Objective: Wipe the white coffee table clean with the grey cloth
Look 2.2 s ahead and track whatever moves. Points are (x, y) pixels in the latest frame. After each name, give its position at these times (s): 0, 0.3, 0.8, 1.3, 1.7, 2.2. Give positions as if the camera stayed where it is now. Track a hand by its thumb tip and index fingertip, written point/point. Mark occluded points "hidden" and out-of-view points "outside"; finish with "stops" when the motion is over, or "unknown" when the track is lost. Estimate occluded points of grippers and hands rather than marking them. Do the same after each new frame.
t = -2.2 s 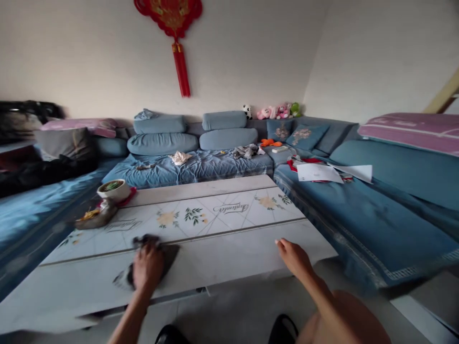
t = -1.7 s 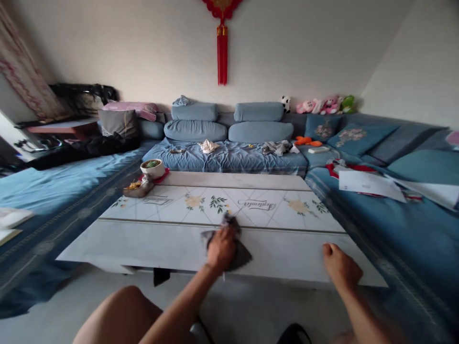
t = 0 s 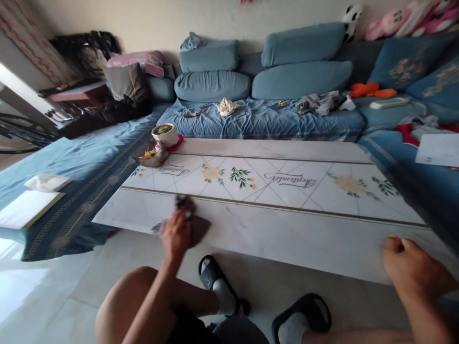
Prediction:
grey cloth: (182, 224) (229, 227) (179, 210) (298, 231) (198, 173) (281, 195)
left hand: (189, 222)/(192, 211) (234, 226)/(235, 212) (188, 206)/(190, 196) (299, 231)/(307, 220) (206, 166)/(207, 164) (282, 197)/(292, 188)
right hand: (396, 238)/(396, 247) (398, 237)/(400, 250) (398, 237)/(396, 250) (397, 238)/(395, 250) (394, 237)/(384, 251) (389, 238)/(386, 252)

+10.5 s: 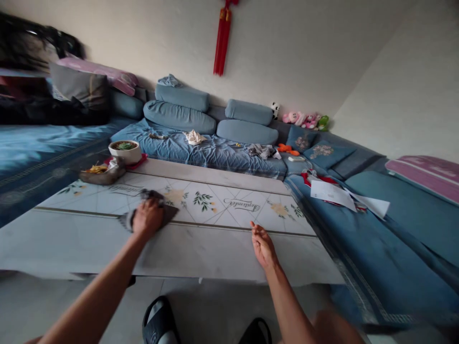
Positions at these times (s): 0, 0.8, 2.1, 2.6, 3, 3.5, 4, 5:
grey cloth: (149, 212) (151, 205) (169, 236) (154, 170) (201, 175) (201, 244) (167, 190) (206, 192)
left hand: (159, 208)/(159, 202) (162, 200)/(165, 195) (172, 237)/(184, 221) (164, 167)/(157, 164) (206, 173)/(204, 170) (200, 264)/(216, 240) (178, 185)/(177, 182) (215, 190)/(213, 183)
right hand: (252, 235)/(257, 228) (257, 228)/(251, 226) (245, 232)/(246, 218) unknown

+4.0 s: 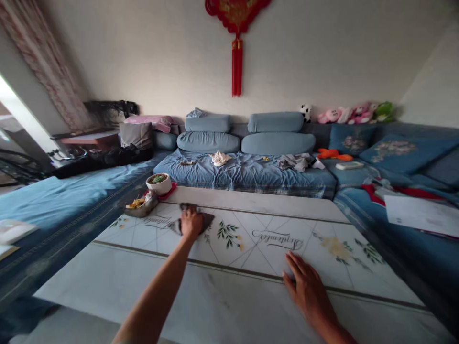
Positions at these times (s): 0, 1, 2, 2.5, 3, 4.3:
grey cloth: (191, 221) (231, 221) (230, 211) (167, 291) (208, 201) (264, 212)
left hand: (201, 215)/(201, 211) (241, 219)/(239, 210) (237, 209)/(235, 202) (167, 290)/(183, 266) (217, 198)/(214, 193) (270, 213)/(271, 205)
right hand: (285, 272)/(284, 255) (291, 271)/(283, 255) (292, 271)/(283, 255) (284, 233)/(285, 243) (284, 224)/(281, 237) (293, 221)/(284, 236)

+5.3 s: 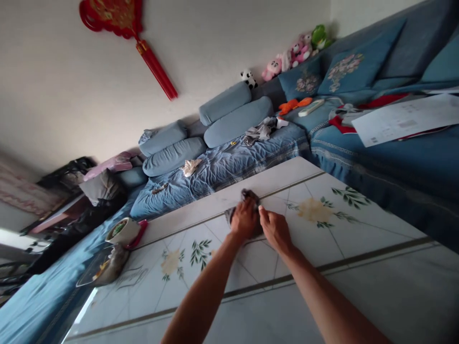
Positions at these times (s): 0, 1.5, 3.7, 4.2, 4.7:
grey cloth: (245, 214) (182, 260) hidden (279, 310) outside
left hand: (251, 213)/(253, 200) (184, 253)/(188, 238) unknown
right hand: (260, 205)/(261, 223) (274, 197)/(273, 220) (300, 302)/(307, 300) (261, 319)/(276, 269) outside

